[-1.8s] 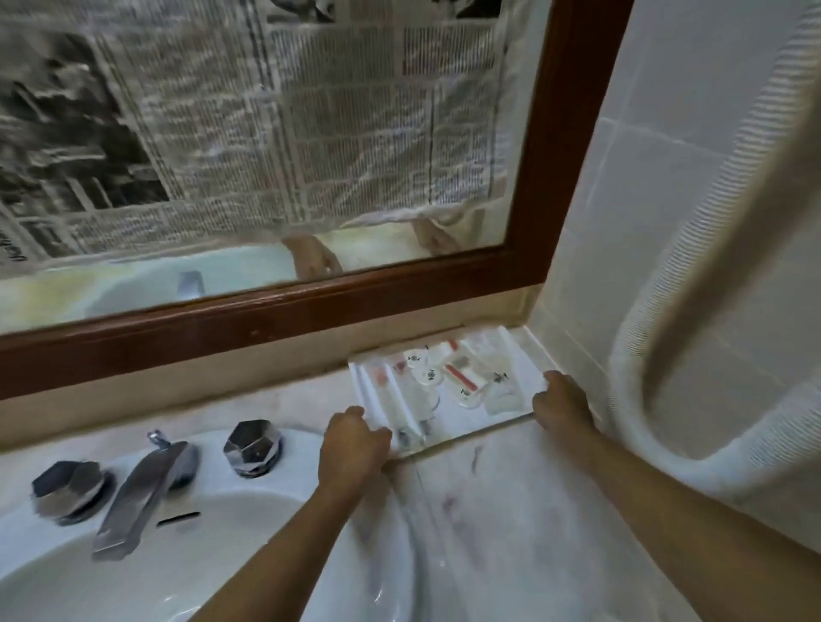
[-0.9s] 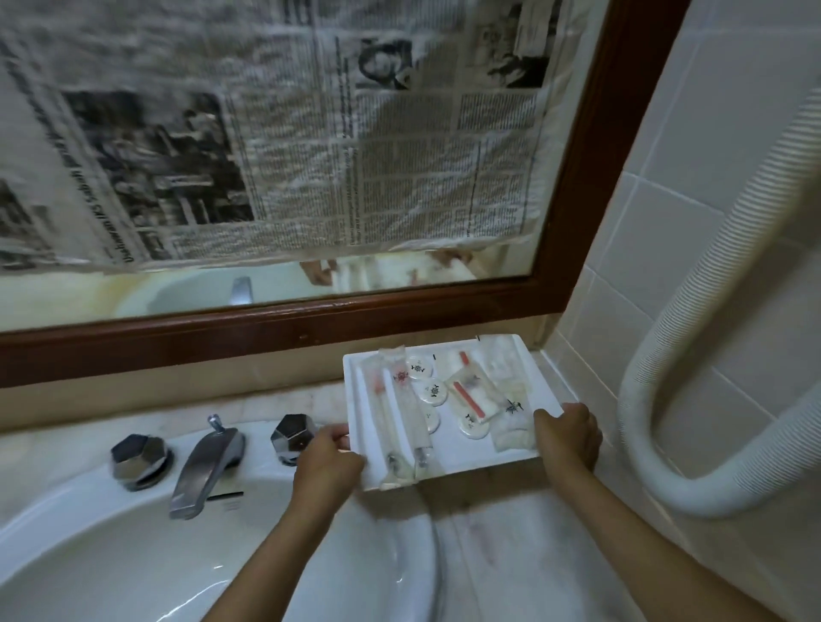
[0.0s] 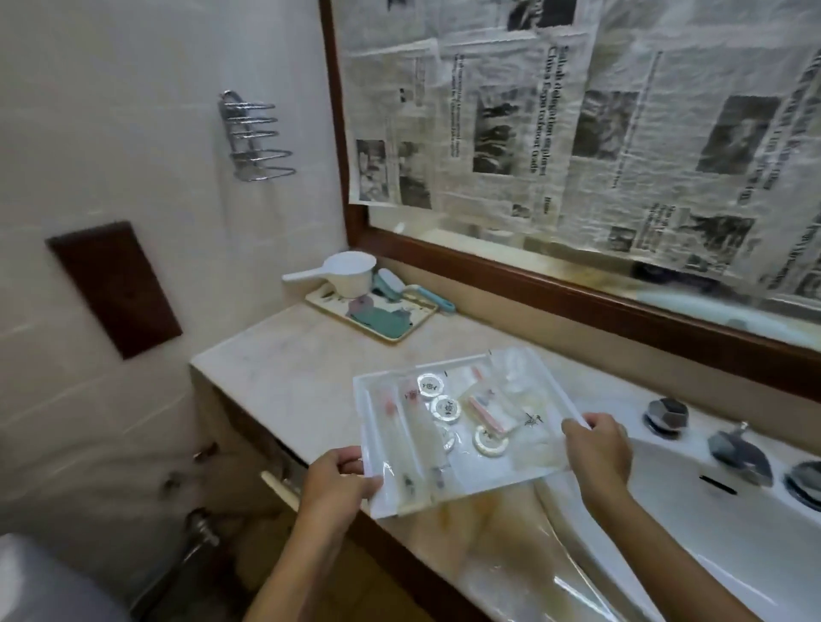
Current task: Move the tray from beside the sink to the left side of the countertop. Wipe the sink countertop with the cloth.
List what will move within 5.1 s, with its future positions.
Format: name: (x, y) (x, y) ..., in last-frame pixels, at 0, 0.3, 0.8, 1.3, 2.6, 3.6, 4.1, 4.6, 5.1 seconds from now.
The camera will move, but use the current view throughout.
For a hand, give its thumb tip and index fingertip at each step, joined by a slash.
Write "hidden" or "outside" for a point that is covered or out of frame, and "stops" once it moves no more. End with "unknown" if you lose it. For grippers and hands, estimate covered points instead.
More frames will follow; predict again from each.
white tray of toiletries: (464, 428) (340, 396) (270, 367) (266, 362) (281, 358) stops
green cloth: (381, 319) (381, 319) (381, 319) (381, 319) (381, 319) (380, 316) (431, 405) (427, 404) (476, 366)
left hand: (376, 492)/(370, 460) (261, 458)/(253, 439) (220, 401)/(212, 386) (225, 388)/(214, 381) (314, 390)/(318, 378) (313, 391)/(319, 383) (315, 397)/(317, 381) (385, 380)/(394, 369) (406, 376)/(416, 367)
right hand: (570, 422)/(572, 426) (409, 371)/(417, 371) (322, 335)/(333, 333) (311, 328)/(320, 323) (374, 322)/(371, 324) (378, 309)/(386, 311) (436, 393)/(451, 387) (408, 411)/(427, 395) (461, 371)/(474, 358)

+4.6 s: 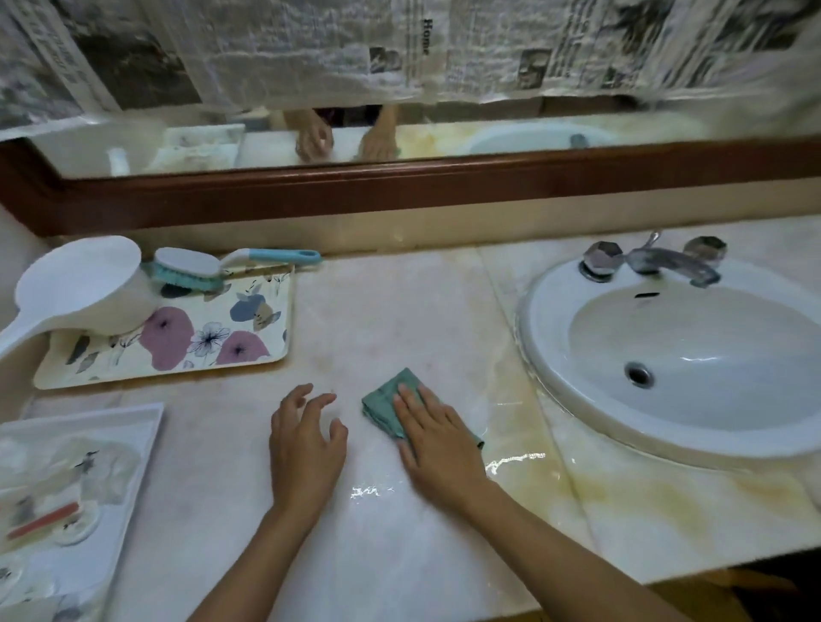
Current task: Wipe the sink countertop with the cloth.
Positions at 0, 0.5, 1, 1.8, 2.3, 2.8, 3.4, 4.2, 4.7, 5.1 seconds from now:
green cloth: (413, 413) (416, 318) (451, 292) (462, 369) (441, 403) (456, 414) (498, 477) (549, 448) (469, 399) (574, 467)
left hand: (334, 425)/(334, 400) (352, 395)/(348, 370) stops
right hand: (398, 440)/(398, 398) (404, 336)/(402, 308) (432, 301)/(441, 280) (454, 389)/(443, 355) (428, 428)/(427, 390) (430, 424)/(448, 390) (472, 485)/(494, 441) (531, 463)/(533, 424) (452, 416)/(457, 381) (556, 472)/(564, 434)

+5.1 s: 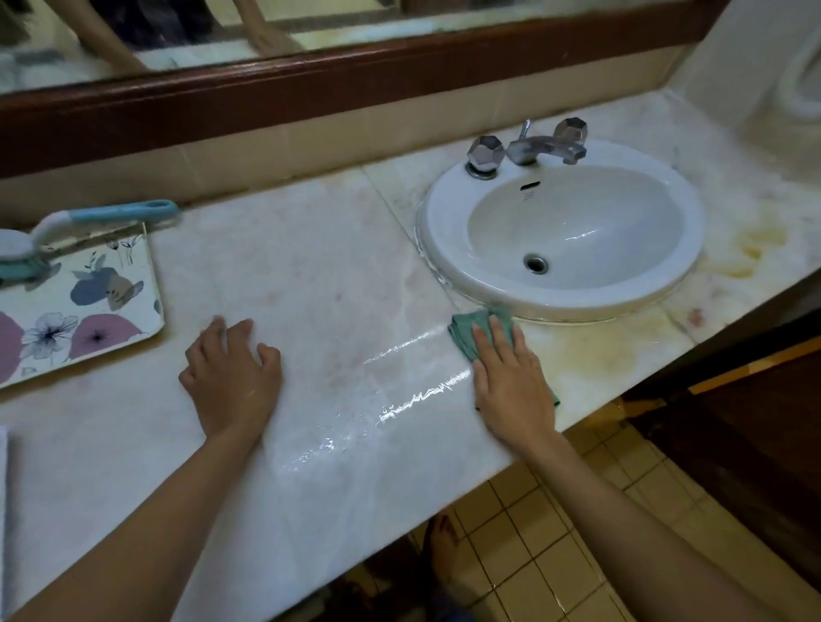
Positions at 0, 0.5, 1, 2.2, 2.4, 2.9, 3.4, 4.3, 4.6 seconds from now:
green cloth: (495, 351) (409, 359) (516, 380) (640, 342) (634, 343) (726, 317) outside (775, 227) (734, 180)
left hand: (259, 350)/(246, 327) (260, 352)/(247, 328) (271, 365)/(269, 342) (533, 375)/(504, 353) (535, 374)/(503, 351) (580, 332)/(583, 315) (687, 251)/(701, 243) (678, 248)/(659, 254) (672, 249)/(661, 256)
right hand: (480, 361)/(481, 326) (390, 377)/(390, 340) (501, 400)/(499, 357) (638, 360)/(623, 326) (643, 369)/(622, 335) (733, 308)/(716, 289) outside (763, 225)/(748, 206) (721, 176)/(717, 163)

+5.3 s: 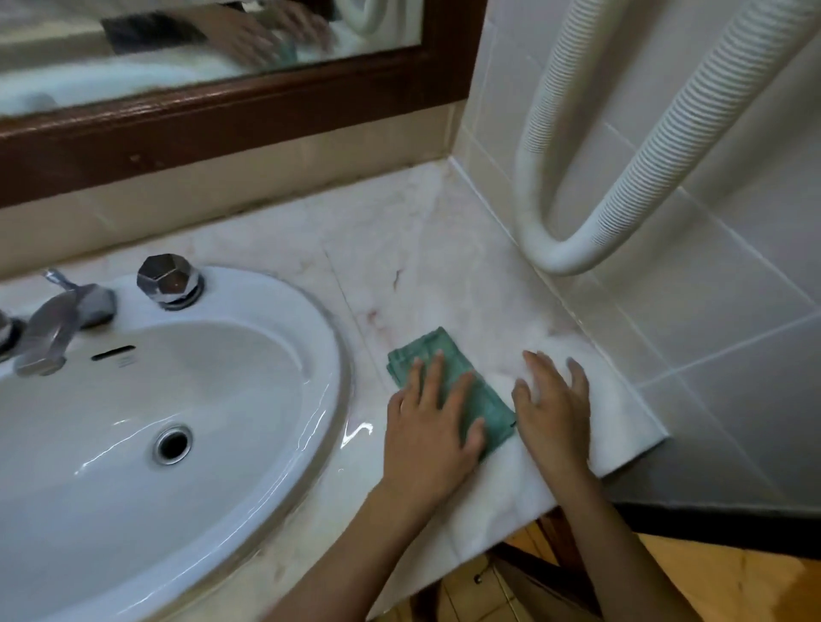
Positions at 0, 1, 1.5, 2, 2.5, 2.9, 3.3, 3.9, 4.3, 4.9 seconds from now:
green cloth: (448, 387) (448, 395) (368, 241) (351, 254) (406, 401) (404, 486) (451, 461) (326, 547) outside outside
left hand: (479, 420)/(464, 375) (487, 440)/(477, 389) (411, 250)/(394, 231) (391, 266)/(364, 235) (454, 417)/(419, 368) (368, 508)/(367, 473) (142, 539)/(157, 548) (146, 539)/(163, 536) outside outside
right hand: (525, 382)/(529, 353) (520, 371)/(529, 343) (520, 369)/(529, 342) (522, 369)/(530, 342) (521, 372)/(527, 344) (420, 455)/(435, 413) (435, 501)/(442, 438) (329, 594)/(325, 530) outside/(215, 598) outside

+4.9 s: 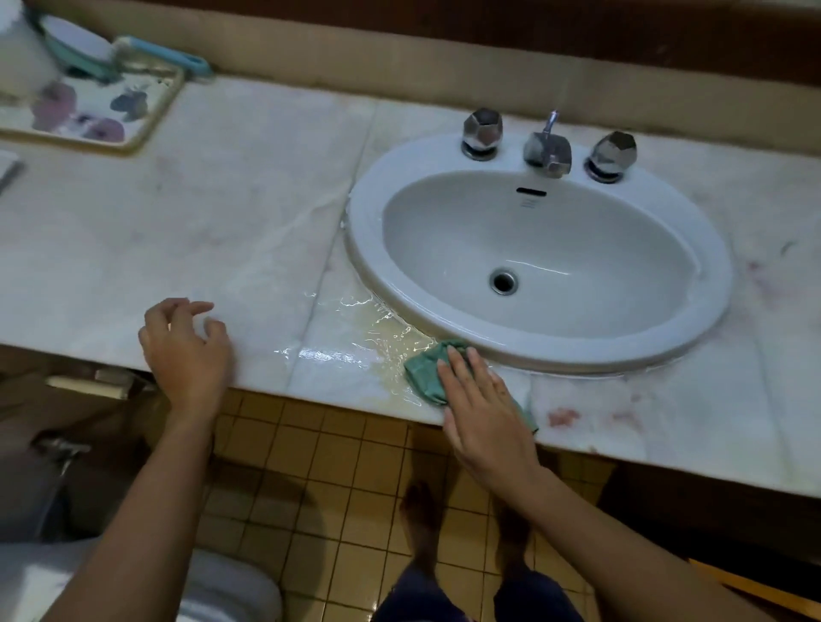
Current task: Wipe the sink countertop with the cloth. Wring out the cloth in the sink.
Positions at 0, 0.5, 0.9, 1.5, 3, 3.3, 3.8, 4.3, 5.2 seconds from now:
green cloth: (455, 382) (337, 296) (319, 367) (329, 195) (471, 387) (598, 410) (715, 368) (659, 291) (604, 218)
left hand: (210, 324)/(210, 312) (194, 313)/(188, 304) (194, 312)/(191, 303) (196, 314)/(190, 305) (308, 329)/(308, 314) (416, 331)/(427, 319) (595, 371)/(624, 323) (572, 249)/(598, 236) (580, 222)/(574, 222)
right hand: (447, 407)/(446, 362) (327, 312)/(322, 272) (326, 385)/(300, 374) (308, 195)/(321, 182) (456, 411)/(446, 374) (609, 426)/(589, 394) (726, 341)/(699, 326) (652, 310)/(649, 300) (611, 231)/(618, 233)

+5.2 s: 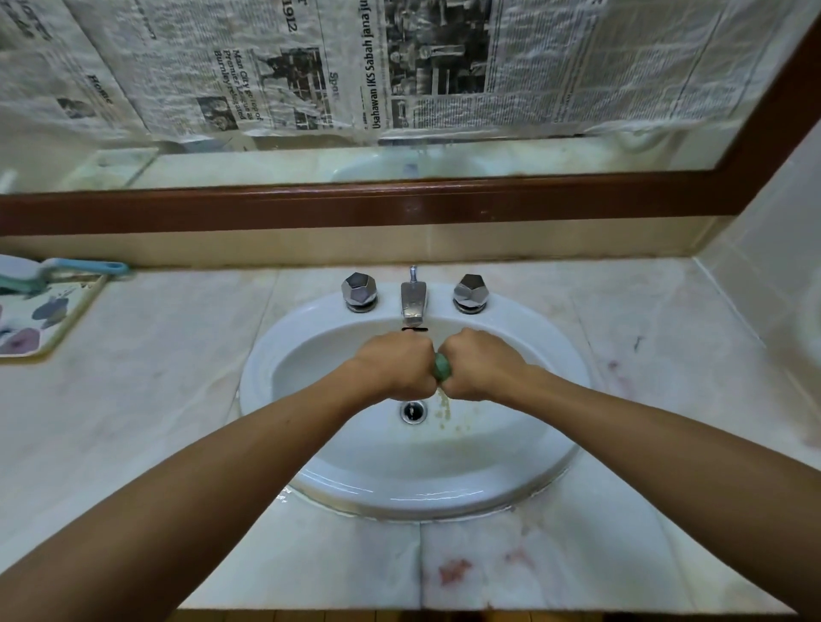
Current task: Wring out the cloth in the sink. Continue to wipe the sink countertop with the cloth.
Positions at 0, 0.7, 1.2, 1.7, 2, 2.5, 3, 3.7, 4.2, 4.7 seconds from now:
green cloth: (441, 367) (448, 360) (441, 353) (429, 362) (424, 364) (482, 451) (787, 470) (735, 398) (625, 336) (709, 366)
left hand: (421, 374)/(414, 377) (441, 382)/(433, 372) (418, 358)/(416, 341) (425, 402)/(409, 391) (422, 391)/(409, 390) (424, 428)/(438, 407) (506, 482)/(510, 455) (598, 420)/(578, 379) stops
right hand: (452, 376)/(457, 377) (457, 374)/(458, 363) (445, 393)/(457, 373) (450, 359)/(428, 312) (447, 365)/(434, 324) (487, 441)/(461, 453) (766, 510)/(779, 466) (713, 397)/(714, 375) (610, 345)/(606, 324) (683, 360)/(690, 342)

